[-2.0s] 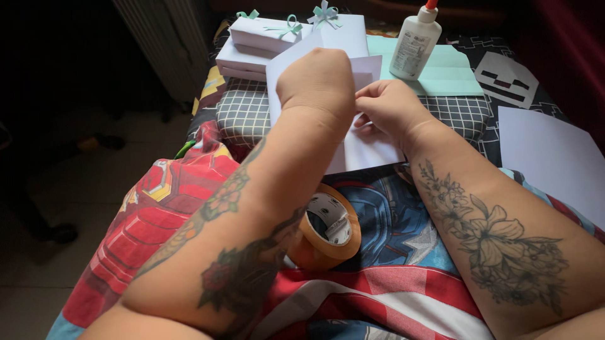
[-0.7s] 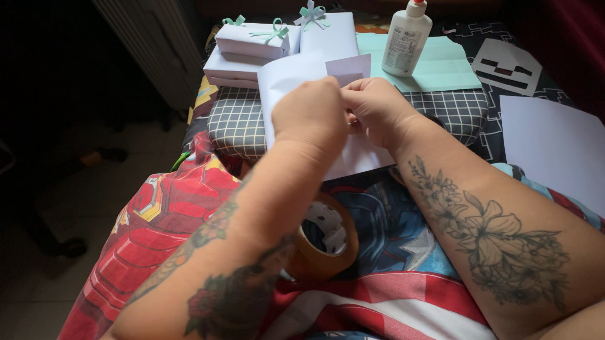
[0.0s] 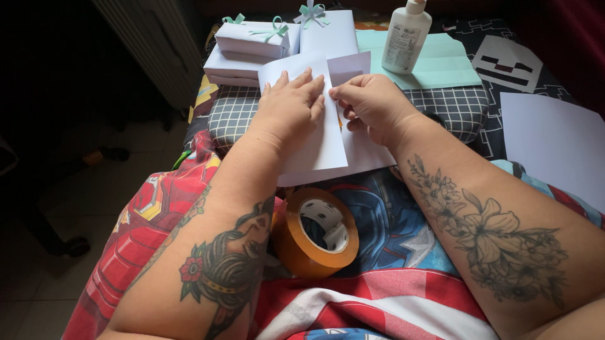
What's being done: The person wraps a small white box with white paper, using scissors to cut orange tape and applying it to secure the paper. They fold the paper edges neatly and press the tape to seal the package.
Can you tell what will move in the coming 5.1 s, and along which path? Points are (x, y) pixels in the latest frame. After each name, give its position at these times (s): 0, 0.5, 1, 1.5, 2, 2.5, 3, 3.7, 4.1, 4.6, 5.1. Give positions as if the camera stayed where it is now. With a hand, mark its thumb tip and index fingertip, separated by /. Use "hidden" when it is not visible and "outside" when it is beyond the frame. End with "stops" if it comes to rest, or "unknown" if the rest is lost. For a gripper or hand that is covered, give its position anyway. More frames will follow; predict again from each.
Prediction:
left hand: (321, 100)/(322, 77) (327, 106)/(326, 76) (328, 108)/(329, 78) (334, 112)/(330, 79) (347, 131)/(329, 78) (342, 124)/(315, 76) (298, 98)/(272, 86) (336, 131)/(319, 80) (338, 128)/(321, 74) (339, 135)/(328, 82) (337, 108)/(318, 86)
right hand: (330, 90)/(335, 100) (333, 90)/(336, 99) (333, 91)/(334, 101) (332, 94)/(334, 102) (337, 109)/(337, 112) (335, 110)/(338, 102) (336, 110)/(327, 112) (352, 102)/(368, 94) (362, 75)/(359, 91) (358, 95)/(377, 67) (351, 96)/(327, 96)

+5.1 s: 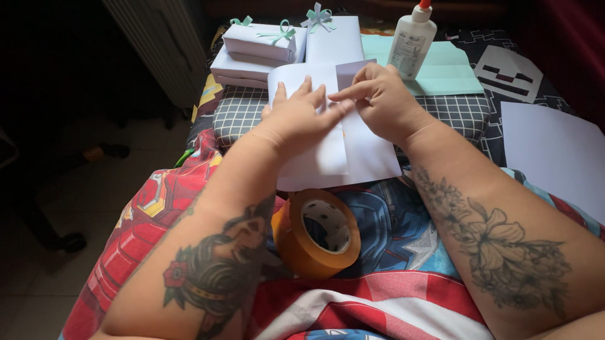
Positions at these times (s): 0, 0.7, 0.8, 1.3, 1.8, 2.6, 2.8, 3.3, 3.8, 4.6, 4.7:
white wrapping paper sheet: (337, 127) (333, 125) (332, 126) (338, 124) (338, 128) (342, 113) (333, 118) (322, 129) (328, 127) (331, 123) (331, 122)
small white box: hidden hidden hidden hidden hidden (343, 127) (331, 133) (322, 145) hidden hidden hidden
left hand: (345, 112)/(325, 89) (314, 120)/(329, 93) (315, 120)/(328, 93) (348, 141)/(316, 92) (335, 155)/(322, 95) (319, 152)/(313, 68) (304, 155)/(323, 77) (297, 155)/(336, 98) (310, 153)/(309, 127) (304, 130)/(299, 122) (302, 130)/(299, 121)
right hand: (358, 101)/(334, 100) (361, 127)/(339, 135) (357, 125)/(339, 132) (365, 114)/(393, 80) (370, 108)/(378, 98) (387, 121)/(375, 110) (360, 139)/(359, 131) (344, 153)/(346, 150) (348, 132)/(348, 128) (373, 113)/(376, 119) (374, 114)/(381, 118)

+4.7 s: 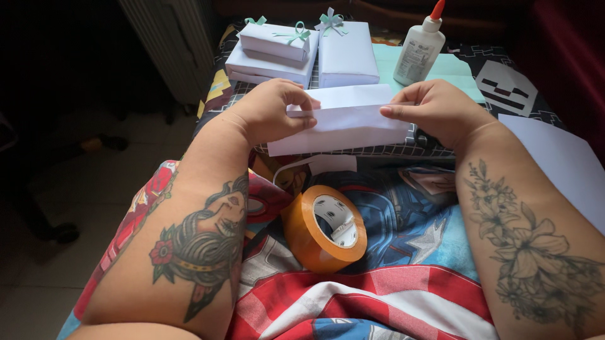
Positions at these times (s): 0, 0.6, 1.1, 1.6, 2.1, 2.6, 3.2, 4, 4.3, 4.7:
white wrapping paper sheet: (340, 118) (333, 118) (328, 113) (327, 115) (329, 117) (334, 118) (329, 119) (332, 117) (332, 118) (344, 124)
left hand: (312, 124)/(309, 115) (310, 125)/(303, 115) (319, 122)/(304, 88) (278, 84)/(268, 72) (283, 120)/(279, 120) (283, 118)/(274, 117) (277, 110)/(276, 112) (288, 120)/(284, 114) (286, 122)/(279, 117) (326, 145)/(318, 112)
right hand: (383, 112)/(389, 117) (345, 125)/(350, 103) (321, 163)/(331, 115) (320, 153)/(327, 113) (337, 135)/(343, 105) (386, 108)/(384, 99) (382, 111)/(380, 111) (385, 105)/(380, 110) (384, 107)/(381, 106) (383, 86)/(394, 76)

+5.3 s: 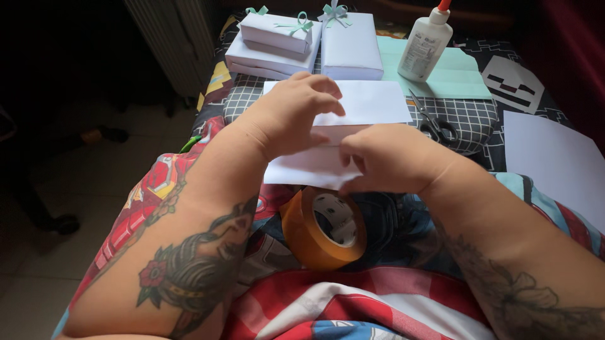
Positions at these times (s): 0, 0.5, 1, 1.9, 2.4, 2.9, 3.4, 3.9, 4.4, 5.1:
white wrapping paper sheet: (342, 121) (339, 117) (339, 115) (339, 119) (337, 122) (341, 113) (336, 118) (341, 117) (346, 116) (336, 109)
left hand: (324, 142)/(344, 116) (337, 112)/(332, 112) (307, 125)/(301, 118) (315, 127)/(322, 107) (325, 127)/(333, 116) (334, 113)/(330, 114) (321, 132)/(312, 122) (312, 119)/(312, 108) (317, 116)/(320, 100) (354, 147)/(332, 112)
right hand: (345, 193)/(349, 166) (351, 142)/(359, 139) (378, 122)/(382, 118) (369, 152)/(373, 132) (358, 169)/(359, 173) (351, 150)/(353, 147) (350, 122)/(356, 116) (378, 109)/(387, 109) (377, 106)/(394, 112) (377, 108)/(391, 99)

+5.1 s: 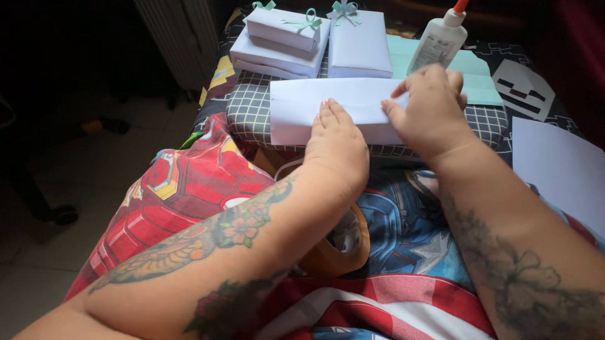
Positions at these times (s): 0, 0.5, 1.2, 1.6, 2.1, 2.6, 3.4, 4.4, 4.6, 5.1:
left hand: (357, 147)/(336, 111) (334, 123)/(324, 120) (295, 110)/(294, 111) (301, 106)/(297, 116) (306, 110)/(303, 110) (308, 105)/(307, 113) (297, 106)/(300, 112) (336, 136)/(342, 123) (337, 137)/(342, 127) (334, 134)/(342, 132)
right hand: (382, 108)/(395, 100) (348, 144)/(343, 131) (346, 142)/(346, 130) (346, 136)/(344, 124) (347, 140)/(339, 121) (347, 139)/(336, 118) (347, 138)/(335, 121) (379, 125)/(375, 128) (400, 95)/(430, 68) (416, 106)/(435, 87)

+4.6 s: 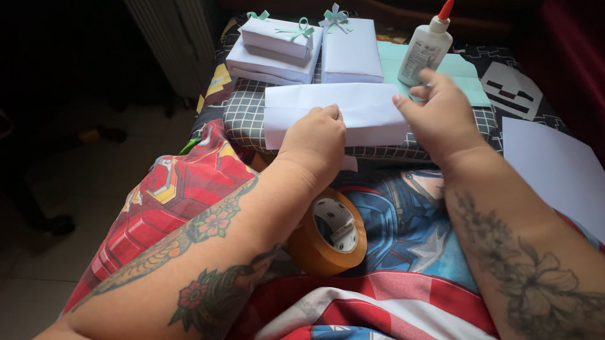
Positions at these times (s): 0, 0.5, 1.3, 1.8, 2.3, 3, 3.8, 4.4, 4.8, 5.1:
white wrapping paper sheet: (338, 111) (341, 115) (335, 111) (333, 118) (337, 115) (343, 118) (344, 116) (332, 125) stops
orange tape roll: (328, 232) (328, 232) (328, 232) (328, 232) (328, 232) (328, 232) (335, 190) (356, 204) (351, 213) (352, 214)
left hand: (332, 139)/(337, 129) (330, 137)/(338, 134) (323, 130)/(330, 129) (323, 138)/(325, 115) (330, 139)/(331, 122) (327, 139)/(334, 131) (329, 110)/(327, 81) (369, 239)/(355, 138) (365, 236)/(337, 148) (366, 236)/(340, 155)
right hand: (394, 97)/(423, 70) (410, 107)/(429, 88) (341, 134)/(333, 113) (344, 151)/(342, 116) (349, 141)/(343, 115) (396, 125)/(401, 90) (352, 165)/(339, 144) (372, 168)/(351, 150) (369, 182)/(353, 164) (365, 183)/(356, 176)

